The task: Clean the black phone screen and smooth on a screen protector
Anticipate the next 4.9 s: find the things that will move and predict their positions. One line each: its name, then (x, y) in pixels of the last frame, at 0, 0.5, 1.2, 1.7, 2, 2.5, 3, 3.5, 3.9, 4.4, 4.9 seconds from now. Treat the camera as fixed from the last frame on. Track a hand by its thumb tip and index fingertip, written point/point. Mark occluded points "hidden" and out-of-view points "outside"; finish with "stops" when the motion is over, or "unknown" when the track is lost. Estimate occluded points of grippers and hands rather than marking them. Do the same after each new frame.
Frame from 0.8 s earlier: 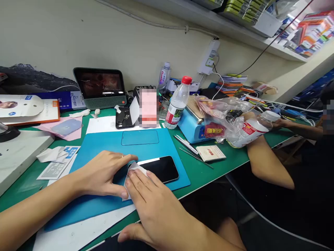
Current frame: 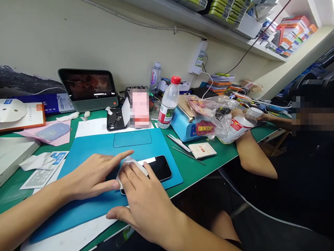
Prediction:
white cleaning wipe: (130, 169) (130, 170) (131, 168) (135, 170) (134, 168) (133, 168) (135, 170) (133, 166) (134, 173) (137, 168) (134, 169)
left hand: (122, 184)/(134, 152) (122, 195)/(135, 152) (124, 193)/(138, 160) (126, 189)/(136, 160) (126, 178)/(135, 161) (126, 178)/(134, 160) (127, 177)/(133, 161) (126, 176)/(136, 157) (124, 170)/(135, 163) (125, 171)/(131, 164) (125, 169)/(132, 162)
right hand: (105, 223)/(119, 177) (108, 220)/(119, 173) (100, 232)/(118, 175) (98, 235)/(119, 175) (97, 233)/(119, 173) (105, 228)/(120, 174) (104, 237)/(120, 178) (105, 226)/(120, 174) (109, 221)/(119, 177) (113, 212)/(123, 170) (113, 216)/(123, 172)

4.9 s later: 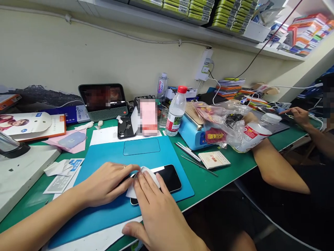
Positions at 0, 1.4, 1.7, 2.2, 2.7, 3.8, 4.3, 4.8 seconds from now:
white cleaning wipe: (143, 178) (137, 182) (143, 171) (174, 182) (140, 185) (165, 165) (141, 179) (149, 190)
left hand: (134, 178)/(141, 171) (130, 218)/(138, 176) (132, 194)/(143, 161) (136, 203)/(142, 170) (130, 186)/(142, 169) (132, 181)/(142, 157) (129, 187)/(144, 162) (134, 186)/(144, 171)
right hand: (122, 228)/(132, 180) outside/(127, 187) (122, 215)/(136, 170) (164, 224)/(166, 178) outside/(131, 189) (145, 198)/(159, 163) (93, 247)/(130, 177) outside/(143, 193)

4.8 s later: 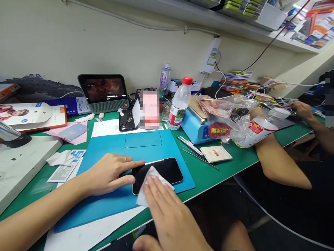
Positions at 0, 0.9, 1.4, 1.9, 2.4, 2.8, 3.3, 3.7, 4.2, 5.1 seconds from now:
white cleaning wipe: (151, 182) (142, 164) (159, 159) (159, 180) (156, 175) (157, 160) (141, 163) (155, 179) (166, 159) (155, 181)
left hand: (136, 177)/(146, 163) (133, 176)/(145, 150) (135, 174)/(145, 152) (136, 175)/(143, 161) (127, 180)/(145, 156) (131, 178)/(145, 153) (132, 162)/(143, 147) (135, 168)/(143, 158) (133, 163)/(141, 145) (134, 162)/(140, 146)
right hand: (135, 241)/(145, 184) (121, 206)/(133, 163) (135, 196)/(149, 159) (149, 238)/(148, 186) (132, 250)/(142, 182) (146, 195)/(151, 159) (111, 211)/(128, 163) (143, 240)/(145, 184) (147, 191)/(160, 158) (139, 239)/(145, 183)

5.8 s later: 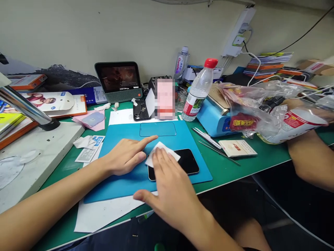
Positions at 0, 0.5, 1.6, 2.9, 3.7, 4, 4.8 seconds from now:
white cleaning wipe: (161, 153) (159, 172) (147, 170) (185, 141) stops
clear black-edged screen protector: (158, 129) (158, 129) (158, 129) (157, 129) (172, 134) (173, 146) (172, 163)
left hand: (147, 153)/(156, 136) (149, 155)/(156, 141) (146, 148)/(154, 140) (142, 136)/(137, 116) (158, 163)/(154, 125) (158, 165)/(157, 138) (161, 185)/(158, 155)
right hand: (132, 194)/(152, 153) (138, 232)/(151, 174) (151, 173)/(143, 177) (169, 135)/(167, 119) (159, 155)/(161, 125) (184, 160)/(182, 126) (189, 173)/(184, 147)

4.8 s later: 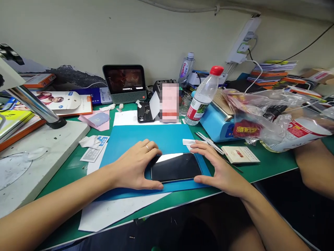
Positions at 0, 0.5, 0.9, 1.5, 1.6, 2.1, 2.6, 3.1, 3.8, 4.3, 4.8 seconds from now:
white cleaning wipe: (190, 144) (190, 144) (190, 144) (190, 144) (190, 144) (190, 144) (190, 144) (190, 144) (191, 147) (192, 154) (195, 159)
left hand: (165, 188)/(162, 158) (162, 187)/(161, 158) (162, 186)/(161, 158) (163, 184)/(161, 159) (163, 184)/(161, 160) (163, 184)/(162, 160) (162, 187)/(162, 158) (162, 184)/(160, 159) (161, 185)/(159, 160) (156, 187)/(159, 159) (157, 187)/(158, 158)
right hand: (193, 178)/(188, 151) (192, 176)/(187, 151) (192, 178)/(187, 152) (192, 182)/(187, 154) (193, 182)/(187, 153) (193, 181)/(188, 154) (193, 179)/(187, 151) (192, 176)/(186, 151) (193, 146)/(188, 139) (200, 154)/(198, 157) (204, 161)/(200, 161)

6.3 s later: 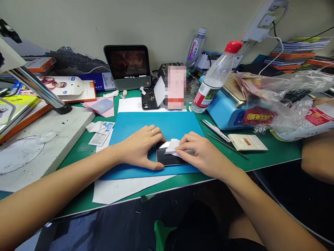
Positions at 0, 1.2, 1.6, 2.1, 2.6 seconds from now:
white cleaning wipe: (173, 147) (195, 156) (193, 151) (169, 144) (170, 155)
left hand: (164, 167)/(164, 145) (165, 168)/(165, 145) (165, 169)/(166, 145) (164, 167)/(172, 133) (163, 175)/(175, 137)
right hand: (176, 150)/(175, 157) (204, 164)/(196, 157) (189, 169)/(187, 150) (136, 185)/(158, 141) (153, 197)/(162, 157)

